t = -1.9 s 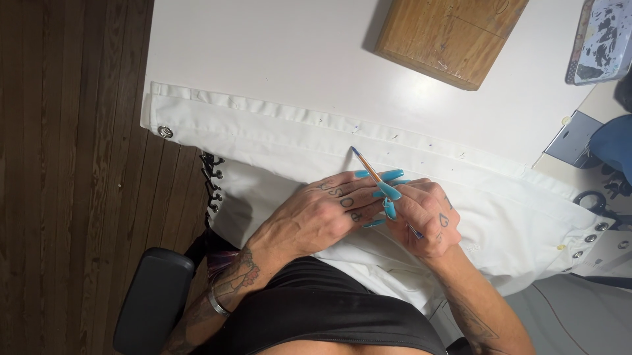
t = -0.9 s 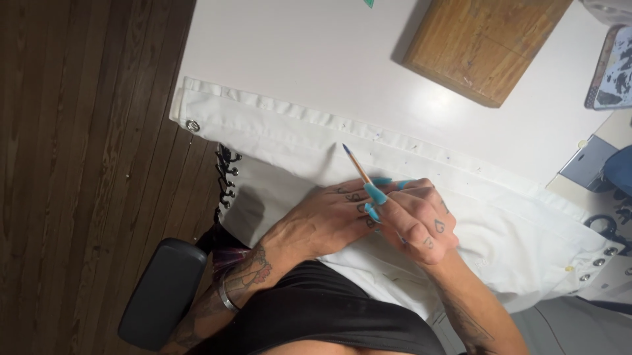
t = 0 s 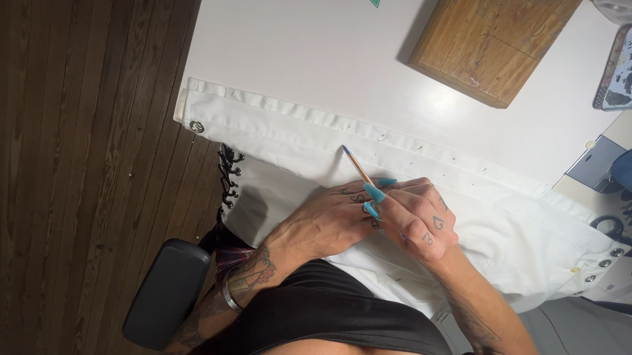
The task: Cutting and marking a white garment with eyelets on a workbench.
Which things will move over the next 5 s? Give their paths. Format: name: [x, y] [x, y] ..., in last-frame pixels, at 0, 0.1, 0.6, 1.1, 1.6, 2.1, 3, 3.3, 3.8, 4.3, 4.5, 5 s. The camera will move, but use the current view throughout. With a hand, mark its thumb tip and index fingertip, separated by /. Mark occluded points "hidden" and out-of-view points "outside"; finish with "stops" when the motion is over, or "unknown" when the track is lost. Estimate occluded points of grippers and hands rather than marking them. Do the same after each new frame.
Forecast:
orange pen with blue tip: [367, 180] [368, 181] [368, 179] [364, 179] [367, 179] [627, 153] outside stops
white garment with eyelets: [393, 202] [393, 202] [393, 202] [393, 202] [393, 202] [393, 202] [393, 202] [383, 187] [383, 197] [360, 226] [355, 212] [350, 209]
blue eyelet press on wooden base: [492, 41] [492, 41] [492, 41] [492, 41] [492, 41] [492, 41] [492, 41] [492, 41] [492, 41] [492, 41] [492, 41] outside
left hand: [375, 228]/[386, 222] [375, 227]/[387, 222] [374, 228]/[380, 222] [369, 229]/[372, 224] [372, 226]/[380, 219] [385, 213]/[415, 207] [384, 206]/[418, 196] [355, 176]/[381, 150] [393, 194]/[398, 163] outside outside [306, 306]/[324, 297]
right hand: [371, 200]/[383, 196] [371, 199]/[383, 197] [374, 195]/[383, 195] [371, 196]/[381, 194] [374, 195]/[384, 196] [599, 186]/[604, 174] unknown

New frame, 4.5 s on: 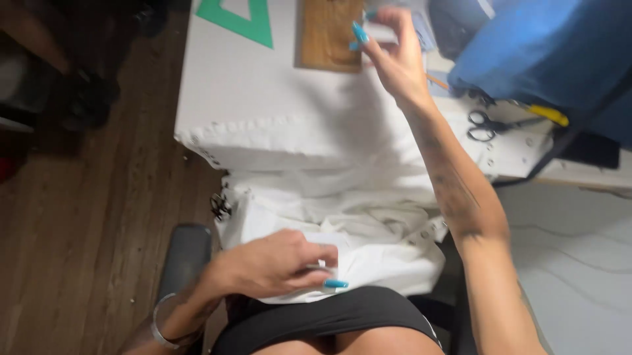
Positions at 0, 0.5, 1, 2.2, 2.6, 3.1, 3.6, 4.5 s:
white garment with eyelets: [326, 202] [330, 213] [325, 216] [332, 204] [307, 207] [297, 215] [306, 213] [311, 216]
blue eyelet press on wooden base: [330, 25] [350, 20] [350, 53] stops
yellow-handled hole punch pliers: [523, 106] [523, 106] [523, 106] [523, 106] [523, 106] [552, 99] [505, 123] [463, 135]
left hand: [330, 284]/[329, 274] [303, 258]/[316, 249] [302, 262]/[324, 249] [281, 305]/[307, 304] [257, 282]/[282, 279] [266, 280]/[290, 272] [271, 272]/[298, 264] [280, 276]/[308, 266]
right hand: [363, 40]/[377, 17] [346, 14]/[352, 8] [402, 99]/[407, 76] [481, 116]/[516, 98] [556, 131]/[564, 117] [549, 118]/[559, 113] [502, 140]/[511, 127] [465, 181]/[454, 153]

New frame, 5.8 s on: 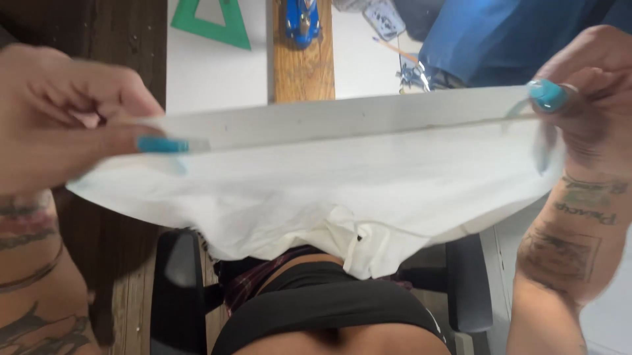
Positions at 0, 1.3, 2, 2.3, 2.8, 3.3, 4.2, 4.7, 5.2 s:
white garment with eyelets: [326, 177] [296, 147] [305, 150] [309, 147] [314, 150] [317, 157] [315, 154] [312, 154] [313, 150]
left hand: [163, 135]/[169, 132] [179, 113]/[156, 95] [308, 114]/[308, 84] [285, 71]/[287, 68] [283, 66]/[279, 50] [317, 74]/[314, 57] [319, 72]/[317, 69] [320, 64]/[313, 70] [318, 64]/[318, 58]
right hand: [520, 83]/[532, 94] [382, 98]/[385, 72] [347, 96]/[350, 86] [342, 66]/[345, 66] [332, 52]/[337, 57] [338, 54]/[348, 74] [349, 51]/[357, 53] unknown

